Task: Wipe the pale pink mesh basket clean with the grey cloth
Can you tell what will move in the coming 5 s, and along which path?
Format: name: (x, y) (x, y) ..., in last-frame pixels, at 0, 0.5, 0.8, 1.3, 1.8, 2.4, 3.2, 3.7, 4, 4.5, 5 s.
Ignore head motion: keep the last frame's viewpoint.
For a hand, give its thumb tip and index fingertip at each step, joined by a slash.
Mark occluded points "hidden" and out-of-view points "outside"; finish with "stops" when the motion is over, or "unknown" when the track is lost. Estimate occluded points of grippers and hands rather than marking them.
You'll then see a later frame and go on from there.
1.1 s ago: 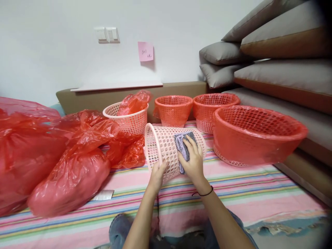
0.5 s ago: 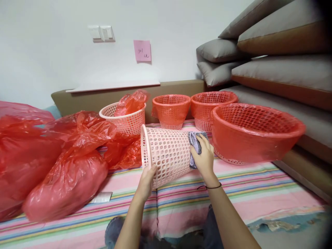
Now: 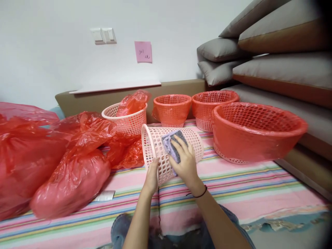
grey and lilac cloth: (174, 147) (192, 148) (169, 147) (170, 147) (170, 147) (194, 147) (195, 147) (174, 147) (183, 147) (198, 148) (170, 148)
right hand: (171, 154)/(170, 141) (188, 146)/(192, 136) (164, 157)/(163, 144) (166, 157)/(165, 143) (167, 158)/(165, 144) (190, 145)/(193, 135) (191, 145)/(194, 135) (171, 155)/(169, 142) (179, 149)/(179, 137) (195, 144)/(197, 135) (166, 159)/(163, 145)

